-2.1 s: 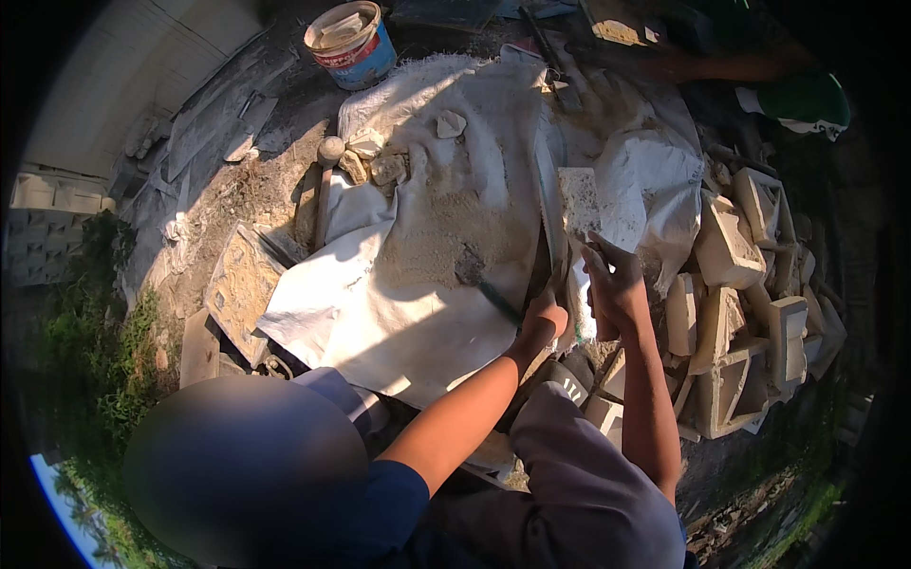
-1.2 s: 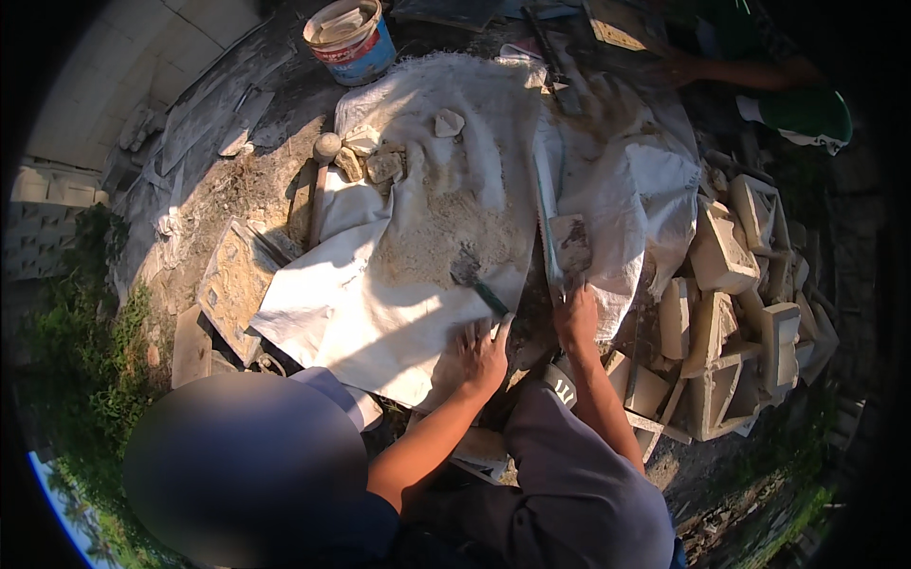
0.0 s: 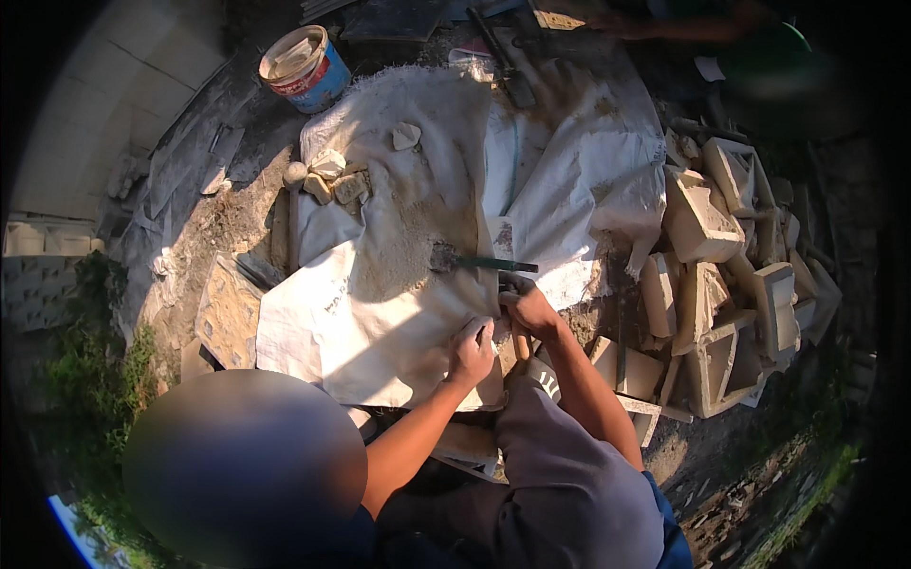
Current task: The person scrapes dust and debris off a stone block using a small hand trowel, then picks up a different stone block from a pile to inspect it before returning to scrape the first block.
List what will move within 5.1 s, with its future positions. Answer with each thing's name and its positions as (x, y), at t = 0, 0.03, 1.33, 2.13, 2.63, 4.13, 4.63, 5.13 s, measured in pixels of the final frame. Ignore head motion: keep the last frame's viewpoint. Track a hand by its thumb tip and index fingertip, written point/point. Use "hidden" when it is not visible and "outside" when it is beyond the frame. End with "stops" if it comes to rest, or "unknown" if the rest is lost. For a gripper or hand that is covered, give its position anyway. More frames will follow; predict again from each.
broken beige stone block: hidden hidden hidden (685, 375) (686, 375) (721, 399) (675, 361) (671, 367)
wooden-handled flat-blade scraper: (508, 283) (506, 284) (576, 253) (577, 257) stops
dusty white sack with black writing: (396, 245) (392, 246) (392, 248) (436, 218) stops
left hand: (486, 323)/(487, 321) (484, 326)/(486, 324) (446, 336)/(441, 313) (474, 323)/(463, 291) (587, 327)/(602, 289) (601, 339)/(606, 317) (630, 380)/(643, 349) (632, 387)/(635, 365)
right hand: (499, 293)/(492, 291) (500, 293)/(492, 291) (570, 275)/(576, 255) (584, 313)/(607, 283) (679, 391)/(682, 388) (716, 422)/(707, 414) (669, 379)/(657, 366) (667, 376)/(657, 365)

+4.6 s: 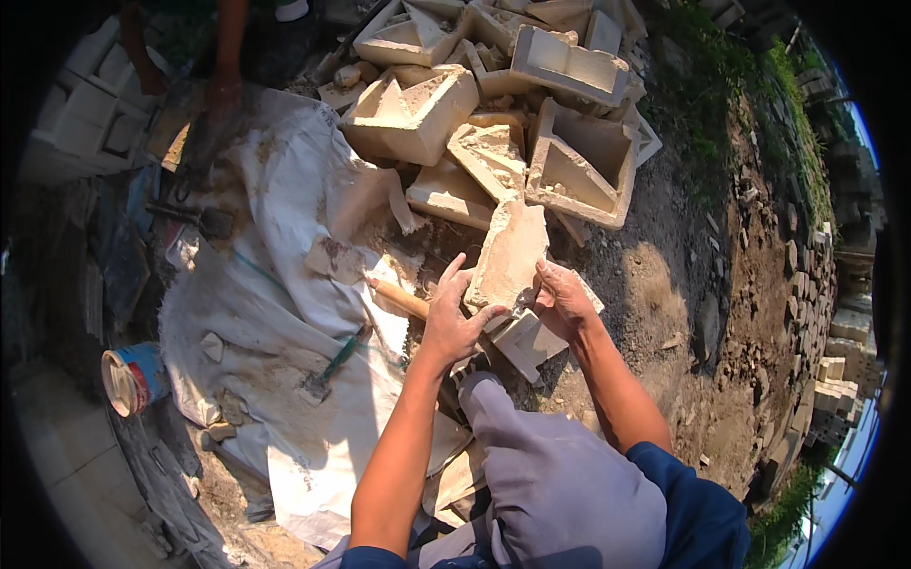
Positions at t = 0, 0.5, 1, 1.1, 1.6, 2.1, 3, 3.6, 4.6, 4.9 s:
broken beige stone block: (508, 259) (516, 262) (490, 292) (491, 284) (439, 294) (213, 430) (295, 490) (337, 472) (344, 466) (342, 464)
green-handled scraping tool: (336, 363) (336, 363) (336, 363) (336, 363) (336, 363) (336, 363) (329, 366) (345, 418) stops
left hand: (503, 308)/(484, 272) (515, 307)/(497, 287) (478, 336)/(489, 312) (492, 340)/(481, 293) (433, 317)/(396, 281) (220, 431)/(186, 396) (299, 488)/(288, 481) (339, 469)/(333, 465) (349, 471)/(344, 475) (348, 468)/(344, 471)
right hand: (538, 259)/(521, 258) (538, 254)/(524, 251) (521, 254)/(514, 248) (530, 264)/(520, 236) (515, 251)/(481, 228) (351, 315)/(345, 301) (367, 348)/(348, 337) (362, 412)/(388, 397) (358, 413)/(383, 399) (363, 409)/(392, 398)

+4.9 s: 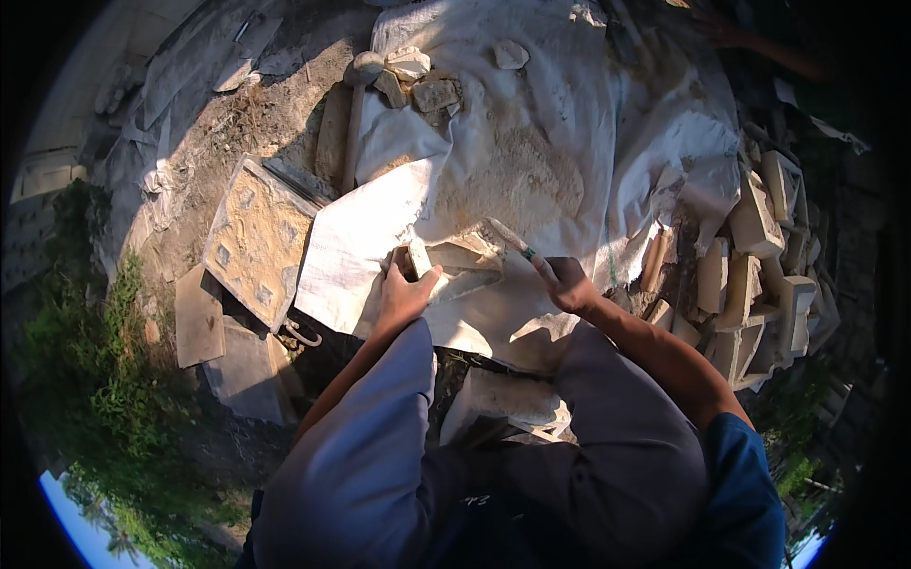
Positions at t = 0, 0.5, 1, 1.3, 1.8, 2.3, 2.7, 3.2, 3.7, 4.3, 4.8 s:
green-handled scraping tool: (522, 248) (520, 252) (523, 260) (553, 250) (548, 259) (555, 255) (541, 251) (499, 239) (501, 269) (511, 261) (502, 262)
right hand: (533, 260)/(547, 281) (534, 272)/(549, 277) (543, 273)/(552, 290) (561, 264)/(571, 286) (561, 273)/(571, 288) (568, 272)/(579, 291) (554, 262)/(565, 283) (509, 255)/(525, 276) (520, 281)/(538, 286) stops

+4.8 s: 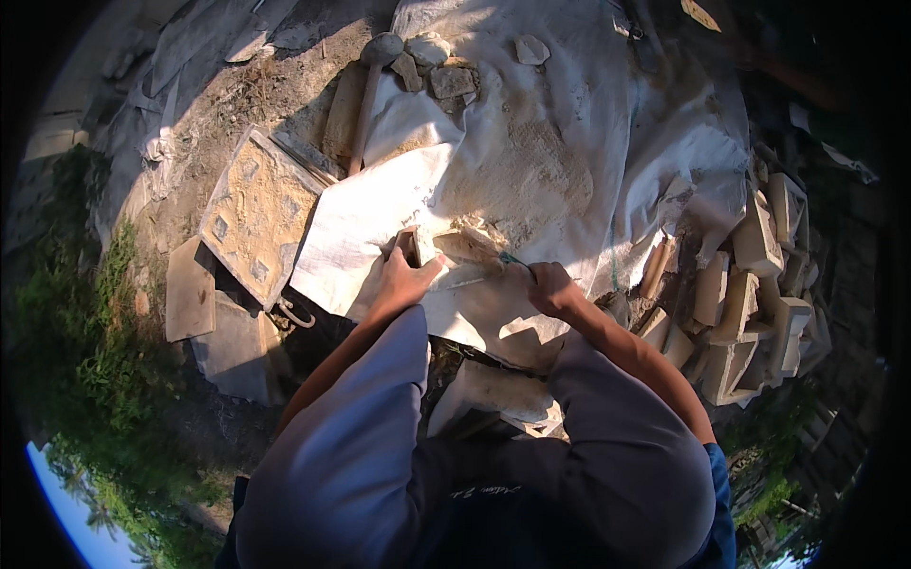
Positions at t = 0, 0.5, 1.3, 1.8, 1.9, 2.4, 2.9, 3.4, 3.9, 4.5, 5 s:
green-handled scraping tool: (500, 255) (495, 240) (504, 242) (556, 190) (548, 197) (510, 247) (501, 239) (495, 234) (491, 236) (535, 237) (527, 244)
left hand: (441, 261)/(405, 248) (435, 261)/(395, 252) (443, 255)/(405, 239) (443, 257)/(403, 249) (442, 259)/(402, 251) (443, 262)/(415, 235) (442, 257)/(413, 230) (444, 256)/(409, 243) (446, 257)/(414, 242) (437, 260)/(411, 236) (441, 258)/(411, 231)
right hand: (519, 270)/(530, 281) (509, 261)/(521, 272) (522, 253)/(544, 276) (574, 213)/(577, 231) (564, 216)/(571, 232) (522, 260)/(529, 266) (518, 247)/(531, 255) (502, 246)/(518, 259) (506, 243)/(523, 256) (535, 248)/(550, 261) (549, 252)/(560, 263)

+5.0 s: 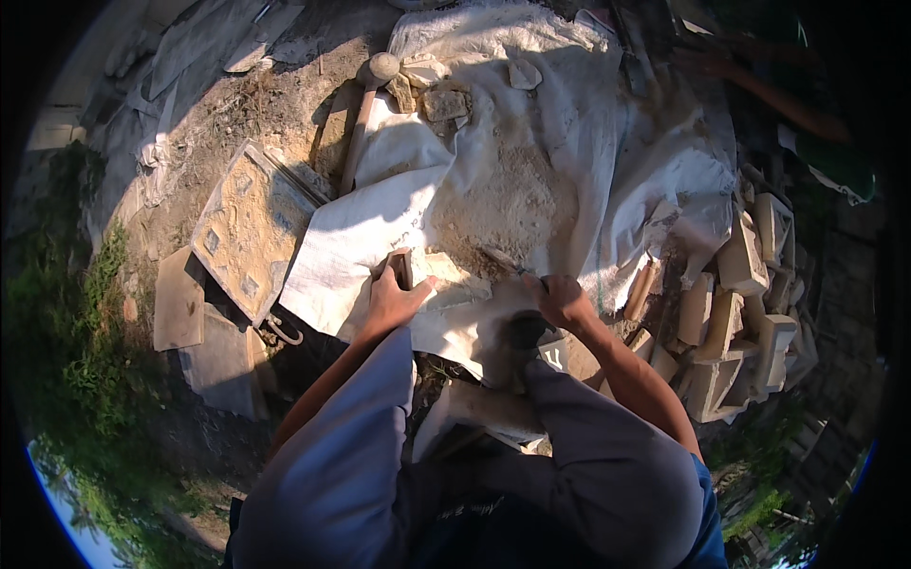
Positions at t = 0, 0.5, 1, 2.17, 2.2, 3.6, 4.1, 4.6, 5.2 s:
green-handled scraping tool: (515, 267) (535, 275) (540, 276) (529, 279) (531, 282) (509, 284) (523, 277) (513, 275) (527, 270)
right hand: (536, 276)/(547, 287) (544, 288)/(548, 300) (547, 295)/(551, 306) (545, 295)/(550, 308) (546, 295)/(551, 307) (525, 298)/(538, 304) (531, 294)/(540, 302) (532, 290)/(542, 301) (543, 288)/(552, 299)

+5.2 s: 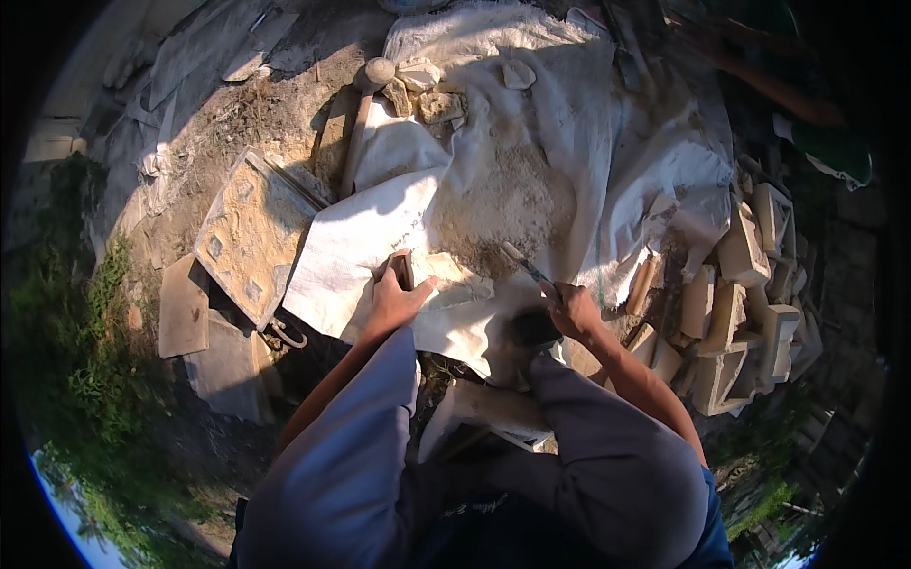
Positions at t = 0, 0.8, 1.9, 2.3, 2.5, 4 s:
green-handled scraping tool: (531, 269) (570, 271) (547, 259) (557, 259) (551, 263) (580, 269)
right hand: (547, 286)/(556, 297) (573, 289)/(573, 308) (555, 279)/(561, 301) (563, 290)/(571, 314) (562, 290)/(575, 318) (581, 293)/(580, 317)

